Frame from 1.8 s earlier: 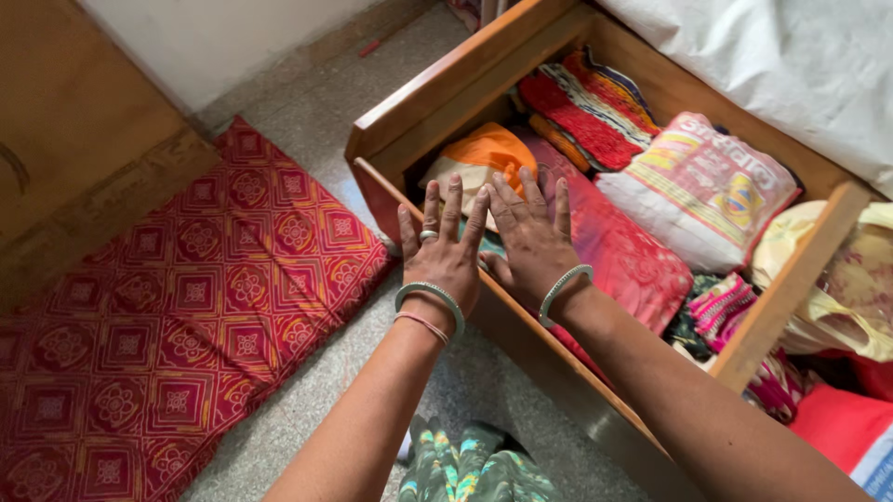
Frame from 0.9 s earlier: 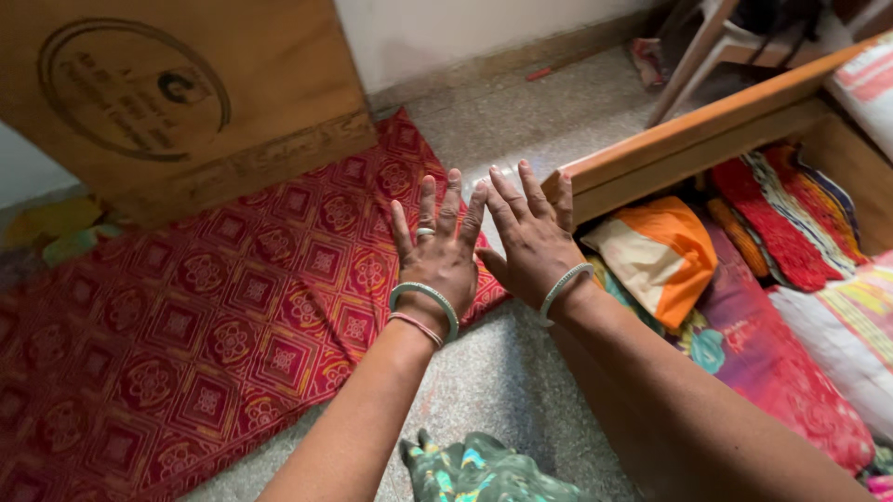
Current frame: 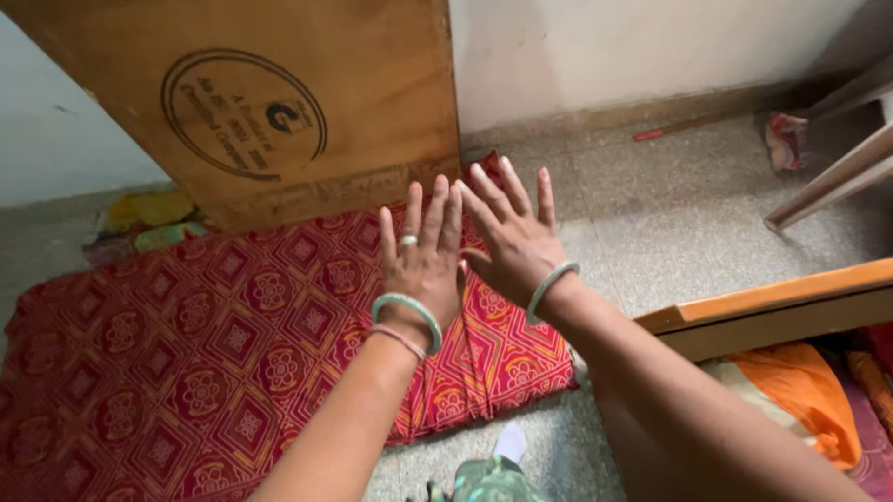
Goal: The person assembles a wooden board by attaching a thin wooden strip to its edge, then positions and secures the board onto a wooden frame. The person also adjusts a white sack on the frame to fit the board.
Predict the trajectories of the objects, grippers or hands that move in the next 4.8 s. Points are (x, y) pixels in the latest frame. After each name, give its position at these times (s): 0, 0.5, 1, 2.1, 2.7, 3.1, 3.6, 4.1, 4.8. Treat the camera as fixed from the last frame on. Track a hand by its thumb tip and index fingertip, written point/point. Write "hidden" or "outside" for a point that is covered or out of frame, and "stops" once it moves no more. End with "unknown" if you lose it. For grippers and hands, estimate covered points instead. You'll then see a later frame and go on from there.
plywood board with round stamp and metal handle: (265, 98) (265, 98) (265, 98) (265, 98) (265, 98) (265, 98) (263, 91) (268, 114) (281, 146)
left hand: (458, 262)/(451, 187) (417, 138)/(406, 60) (345, 27)/outside outside outside outside outside outside outside
right hand: (464, 258)/(463, 182) (418, 141)/(418, 65) (349, 35)/outside outside outside outside outside outside outside

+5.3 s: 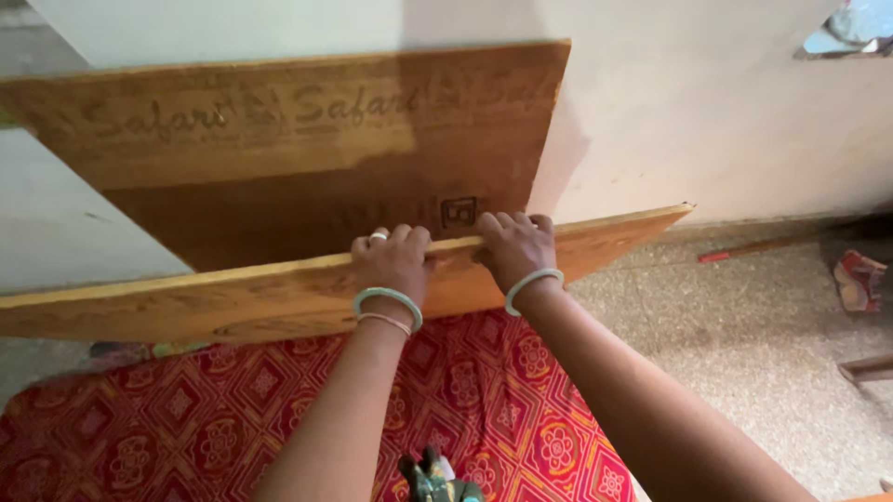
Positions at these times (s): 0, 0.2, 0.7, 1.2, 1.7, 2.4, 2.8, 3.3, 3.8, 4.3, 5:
plywood board with round stamp and metal handle: (328, 300) (332, 314) (340, 380) (343, 407) (347, 406) (344, 376) (339, 340) (371, 317) (362, 307) (403, 283) (451, 240)
left hand: (434, 261)/(420, 250) (433, 283)/(412, 277) (421, 429)/(413, 416) outside outside (433, 456)/(423, 445) (264, 416)/(239, 406) (368, 364)/(342, 363) (517, 348)/(506, 342) (704, 349)/(699, 334) (790, 227)/(887, 138)
right hand: (475, 255)/(483, 234) (473, 278)/(477, 266) (510, 419)/(497, 408) outside outside (455, 459)/(462, 432) (460, 385)/(467, 366) (539, 338)/(557, 320) (662, 339)/(674, 326) (750, 357)/(777, 336) (781, 323)/(844, 273)

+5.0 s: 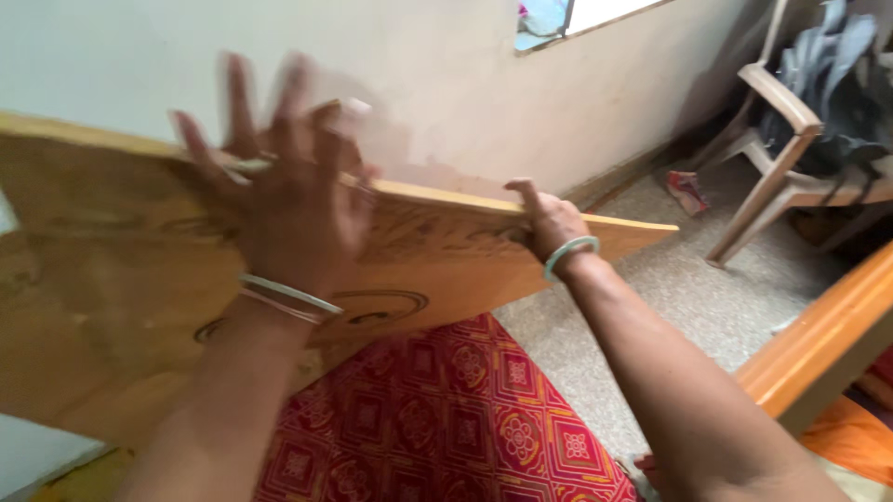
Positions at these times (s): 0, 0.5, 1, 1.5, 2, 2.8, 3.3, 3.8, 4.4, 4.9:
plywood board with round stamp and metal handle: (300, 293) (289, 283) (310, 281) (351, 250) (376, 225) (416, 222) (418, 229) (435, 230) (467, 239) (460, 239)
left hand: (377, 171)/(355, 108) (264, 120)/(64, 12) (400, 40)/outside outside outside outside/(447, 14) outside (625, 70)/(555, 73) (615, 63)/(538, 57) (540, 72)/(472, 73)
right hand: (507, 234)/(513, 184) (512, 228)/(527, 184) (376, 111)/(401, 40) (447, 98)/(492, 58) (459, 109)/(497, 76) (542, 48)/(581, 41) (565, 38)/outside (654, 45)/(701, 19) (656, 94)/(741, 32) (621, 183)/(657, 179)

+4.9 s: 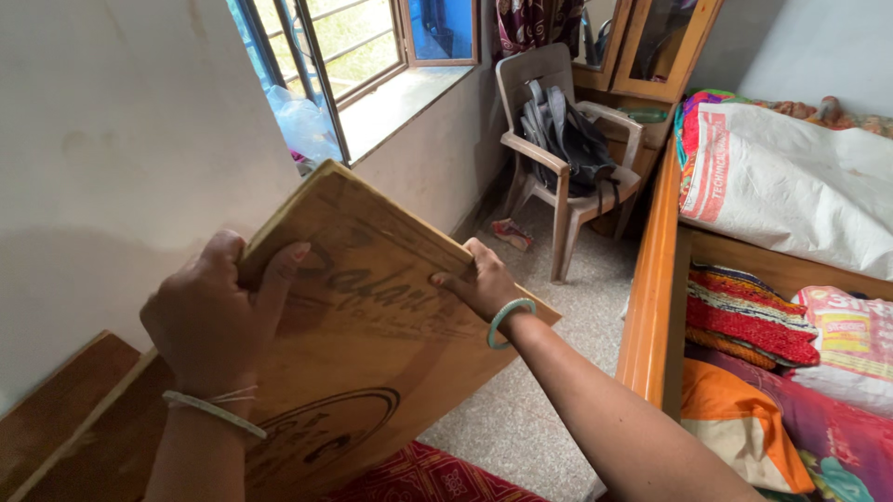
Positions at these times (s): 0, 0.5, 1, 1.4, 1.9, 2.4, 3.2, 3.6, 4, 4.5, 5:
plywood board with round stamp and metal handle: (300, 397) (304, 373) (322, 354) (348, 269) (477, 60) outside outside outside (841, 74) outside outside
left hand: (302, 251)/(248, 264) (303, 245)/(248, 263) (249, 234)/(196, 272) (101, 74)/(125, 133) outside outside outside outside outside outside outside/(860, 233)
right hand: (432, 281)/(459, 266) (435, 278)/(456, 270) (434, 262)/(458, 253) (484, 119)/(514, 101) outside outside outside outside outside outside outside

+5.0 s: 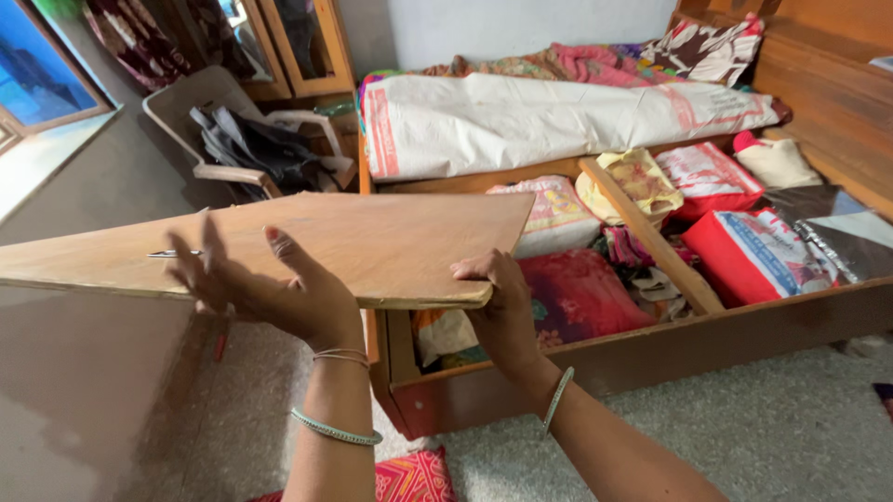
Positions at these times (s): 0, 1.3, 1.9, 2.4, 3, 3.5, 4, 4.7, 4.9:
plywood board with round stamp and metal handle: (300, 244) (474, 235) (442, 273) (433, 282) (432, 298) (435, 310) (467, 319) (499, 328) (498, 323)
left hand: (271, 229)/(213, 226) (465, 340)/(432, 364) (463, 375)/(448, 389) (462, 376)/(432, 397) (454, 393)/(415, 400) (437, 398)/(401, 392) (428, 390)/(397, 374) (417, 384)/(394, 366) (413, 376)/(398, 355)
right hand: (452, 293)/(463, 275) (565, 315)/(554, 313) (554, 348)/(538, 341) (555, 365)/(532, 355) (527, 374)/(531, 357) (520, 400)/(542, 373) (509, 421)/(541, 401) (496, 431)/(537, 410) (497, 425)/(526, 397)

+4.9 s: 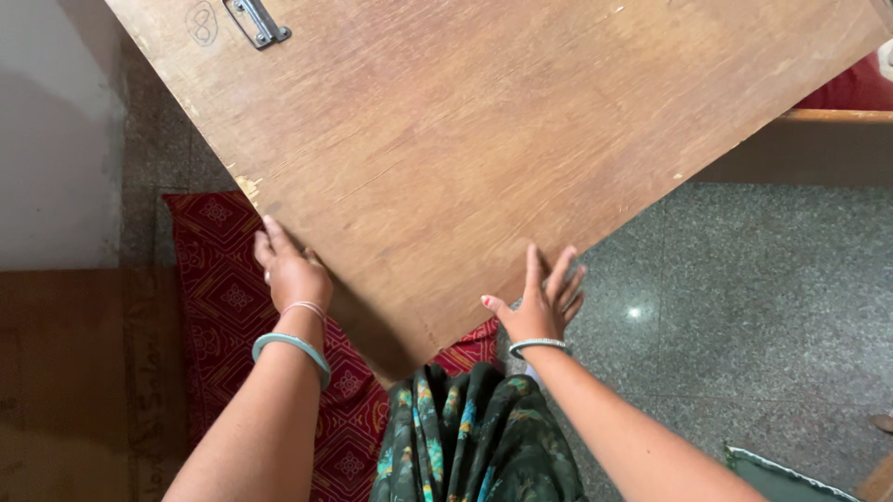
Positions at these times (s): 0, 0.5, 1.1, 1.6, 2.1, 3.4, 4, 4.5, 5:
plywood board with round stamp and metal handle: (481, 98) (489, 100) (470, 87) (474, 79) (485, 71) (548, 58) (529, 63) stops
left hand: (314, 254)/(267, 214) (455, 285)/(443, 225) (480, 314)/(486, 226) (476, 304)/(491, 223) (477, 311)/(491, 223) (402, 297)/(445, 224) (379, 286)/(426, 217) stops
right hand: (486, 301)/(538, 247) (509, 295)/(516, 231) (603, 246)/(558, 191) (613, 199)/(566, 169) (604, 204)/(571, 170) (573, 240)/(530, 210) (562, 236)/(519, 203) (563, 236)/(520, 202) (566, 230)/(523, 198)

